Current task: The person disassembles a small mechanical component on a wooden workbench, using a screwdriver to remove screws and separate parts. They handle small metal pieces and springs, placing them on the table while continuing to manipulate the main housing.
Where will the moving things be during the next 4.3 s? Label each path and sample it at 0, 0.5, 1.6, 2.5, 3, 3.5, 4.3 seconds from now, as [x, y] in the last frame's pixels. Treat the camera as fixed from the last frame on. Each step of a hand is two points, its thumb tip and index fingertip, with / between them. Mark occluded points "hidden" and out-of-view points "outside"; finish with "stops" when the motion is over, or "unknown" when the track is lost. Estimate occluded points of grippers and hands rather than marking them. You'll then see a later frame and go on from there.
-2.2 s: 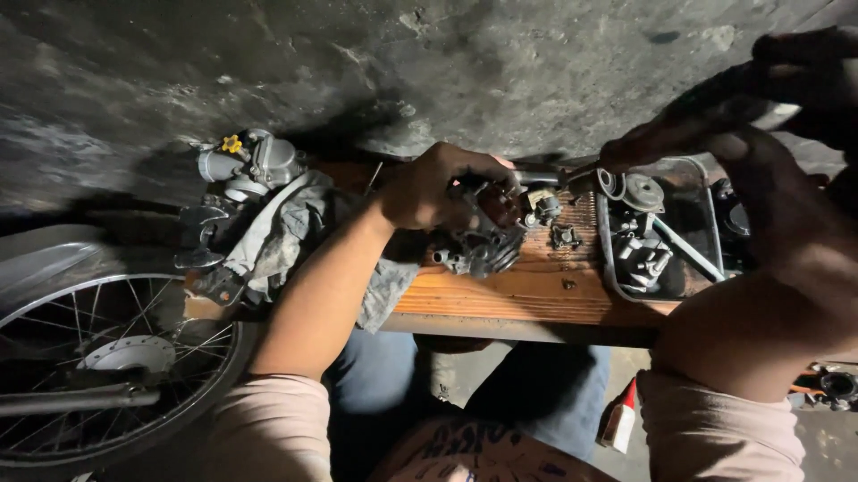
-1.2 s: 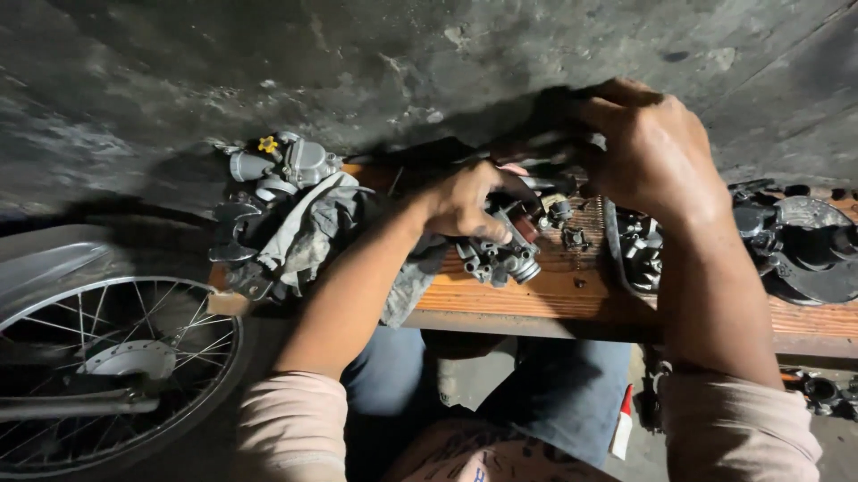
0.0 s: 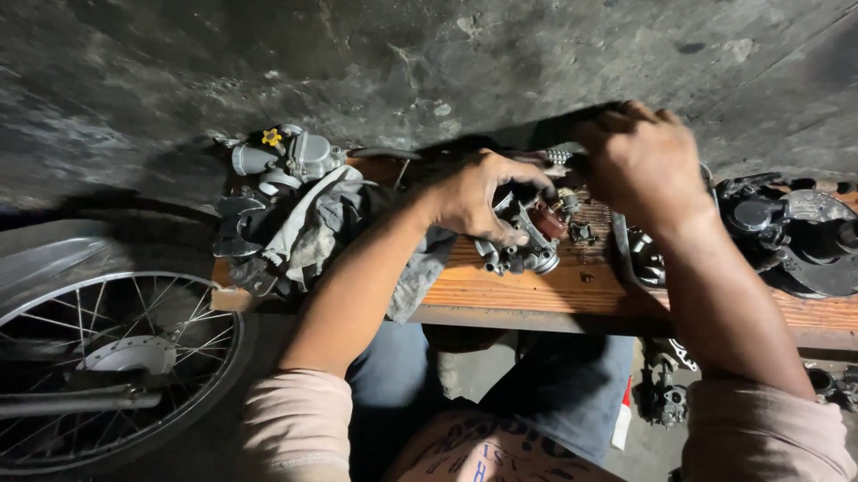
reddish-brown twin carburetor float: [547, 221] [542, 232] [517, 225] [517, 225] [517, 225] [522, 215] [505, 213]
red-handled pliers: hidden [449, 165] [525, 168] [564, 159] [511, 160] [458, 161] [458, 161]
left hand: [527, 241]/[552, 196] [501, 258]/[557, 203] [509, 186]/[554, 168] [574, 167]/[596, 147] [551, 230]/[553, 192] [500, 268]/[531, 212] [482, 263]/[514, 216]
right hand: [580, 150]/[576, 141] [616, 165]/[625, 146] [637, 184]/[645, 172] [626, 170]/[635, 162] [632, 177]/[641, 155] [621, 189]/[628, 149] [550, 214]/[551, 216]

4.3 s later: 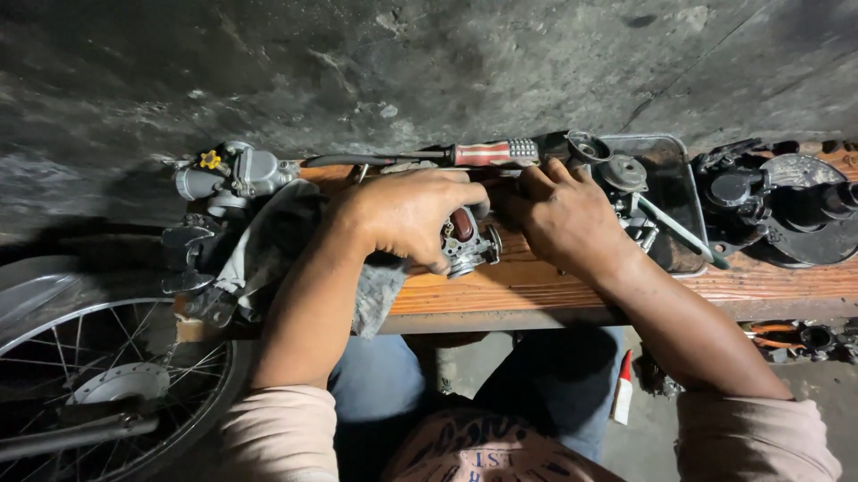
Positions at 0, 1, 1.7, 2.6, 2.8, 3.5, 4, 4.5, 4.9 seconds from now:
gray metal carburetor body: [466, 241] [463, 243] [463, 239] [490, 224] [490, 221] [495, 222] [501, 221] stops
reddish-brown twin carburetor float: [459, 224] [454, 225] [454, 225] [486, 214] [491, 208] [493, 209] [498, 208] stops
left hand: [447, 273]/[477, 218] [444, 272]/[474, 222] [447, 274]/[485, 205] [476, 263]/[497, 163] [484, 222]/[506, 158] [480, 190]/[488, 188] [481, 187]/[486, 188] [481, 184]/[490, 186] [485, 180]/[494, 182]
right hand: [516, 212]/[518, 214] [526, 219]/[525, 225] [502, 211]/[511, 182] [541, 190]/[555, 183] [551, 192]/[548, 182] [539, 197]/[545, 186] stops

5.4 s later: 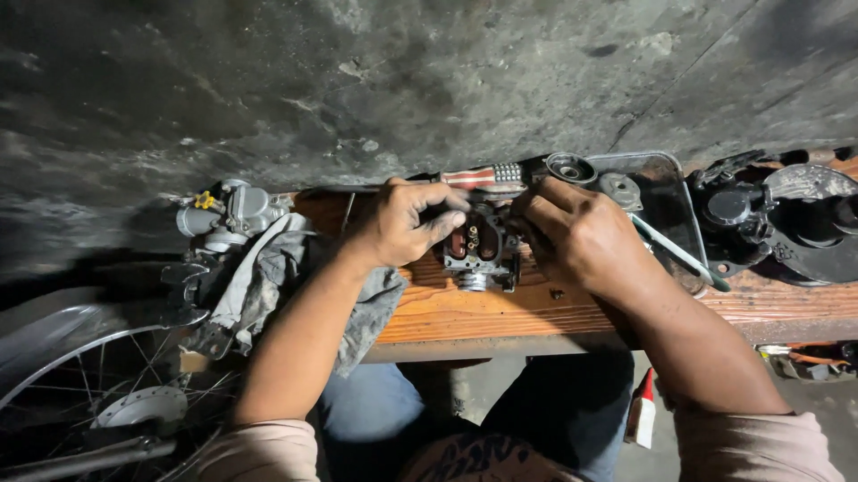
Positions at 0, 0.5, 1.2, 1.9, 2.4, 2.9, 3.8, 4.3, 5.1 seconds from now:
thin metal pin: hidden hidden hidden hidden hidden hidden hidden [654, 129] [609, 138]
left hand: [465, 215]/[469, 213] [461, 215]/[468, 214] [463, 215]/[469, 216] [450, 220]/[455, 214] [445, 222]/[445, 223] [434, 223]/[437, 222] [477, 215]/[473, 215] [547, 240]/[536, 241] [568, 233]/[561, 244]
right hand: [522, 225]/[523, 220] [518, 231]/[519, 223] [511, 219]/[505, 215] [509, 221]/[509, 216] [510, 221]/[505, 211] [525, 224]/[515, 210] [584, 154]/[590, 157] [667, 141]/[665, 142] [625, 146]/[627, 153]

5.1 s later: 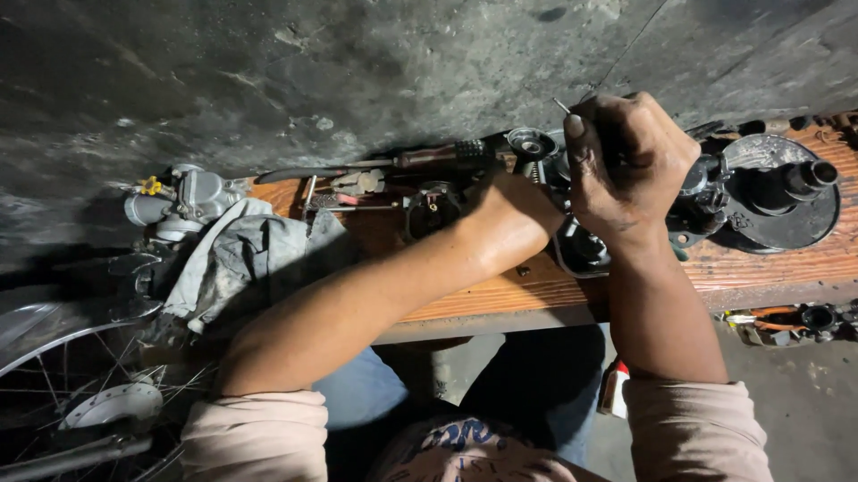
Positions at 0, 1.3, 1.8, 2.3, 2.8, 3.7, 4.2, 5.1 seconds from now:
reddish-brown twin carburetor float: hidden [434, 220] [434, 218] [434, 215] [433, 206] [441, 193] [452, 181] [475, 152]
left hand: [535, 211]/[529, 222] [414, 245]/[414, 195] [421, 240]/[413, 207] [420, 234]/[416, 206] [416, 226]/[412, 200] [420, 217]/[414, 182] [415, 196]/[428, 170] [451, 236]/[431, 167]
right hand: [577, 116]/[581, 123] [502, 220]/[490, 190] [478, 209]/[472, 190] [454, 239]/[459, 198] [458, 223]/[461, 199] [459, 213]/[470, 180] [466, 195]/[475, 174] [482, 176]/[501, 149]

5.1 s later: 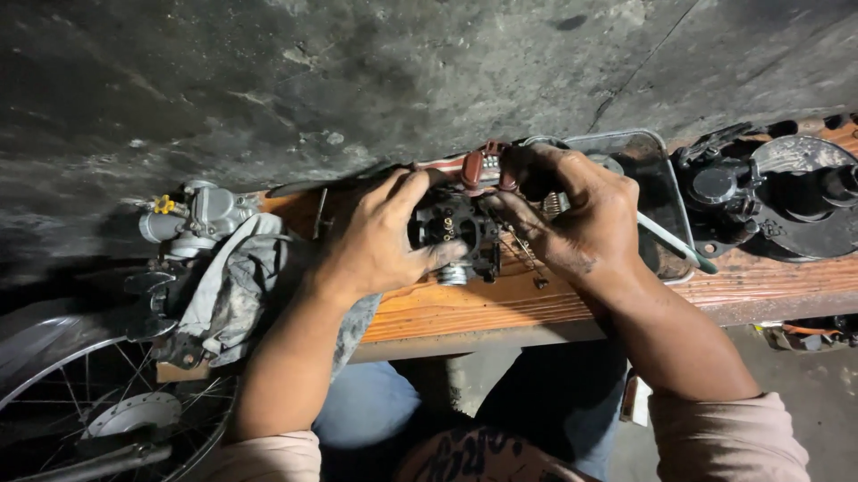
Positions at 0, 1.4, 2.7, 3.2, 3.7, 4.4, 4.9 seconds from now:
gray metal carburetor body: [456, 241] [440, 251] [437, 253] [437, 254] [448, 254] [468, 252] [465, 245]
reddish-brown twin carburetor float: [489, 167] [477, 192] [487, 174] [484, 179] [486, 176] stops
left hand: [465, 254]/[443, 181] [435, 246]/[440, 201] [443, 243]/[458, 207] [445, 247]/[448, 219] [454, 233]/[456, 211] [450, 230]/[442, 214] [442, 226]/[433, 216]
right hand: [497, 192]/[516, 164] [490, 204]/[500, 176] [493, 198]/[504, 177] [485, 200]/[499, 173] [489, 196]/[502, 172] stops

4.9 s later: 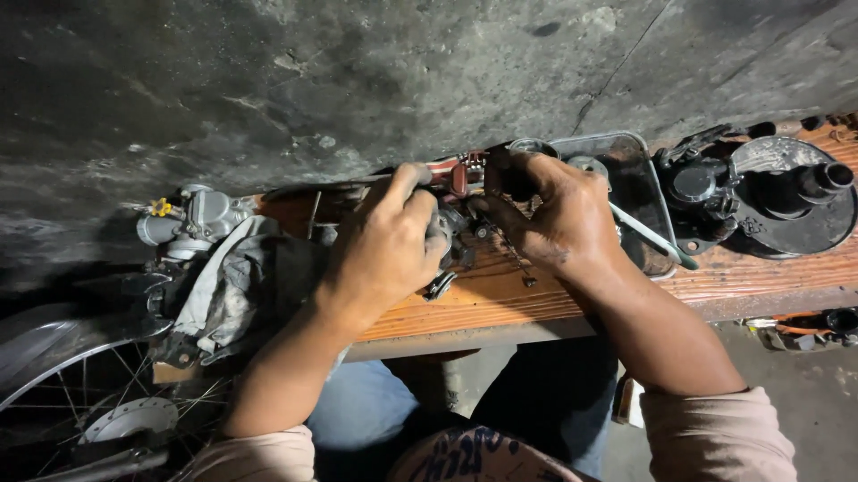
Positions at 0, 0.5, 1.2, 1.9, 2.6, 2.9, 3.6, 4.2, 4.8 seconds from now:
gray metal carburetor body: [452, 244] [458, 244] [433, 253] stops
reddish-brown twin carburetor float: [476, 177] [475, 180] [477, 178] [471, 182] [471, 187] [471, 186] [469, 199] [460, 216] [460, 218]
left hand: [430, 226]/[422, 216] [440, 228]/[430, 224] [434, 209]/[428, 207] [422, 176]/[424, 173] [434, 189]/[430, 160] [432, 187]/[424, 157] [432, 190]/[419, 158] [437, 193]/[428, 157] [438, 195]/[428, 152]
right hand: [478, 199]/[492, 170] [483, 199]/[495, 171] [484, 200]/[499, 174] [479, 203]/[492, 180] [477, 208]/[493, 179] [482, 204]/[496, 179] [480, 214]/[486, 193] [479, 228]/[480, 199] [471, 233]/[477, 200]

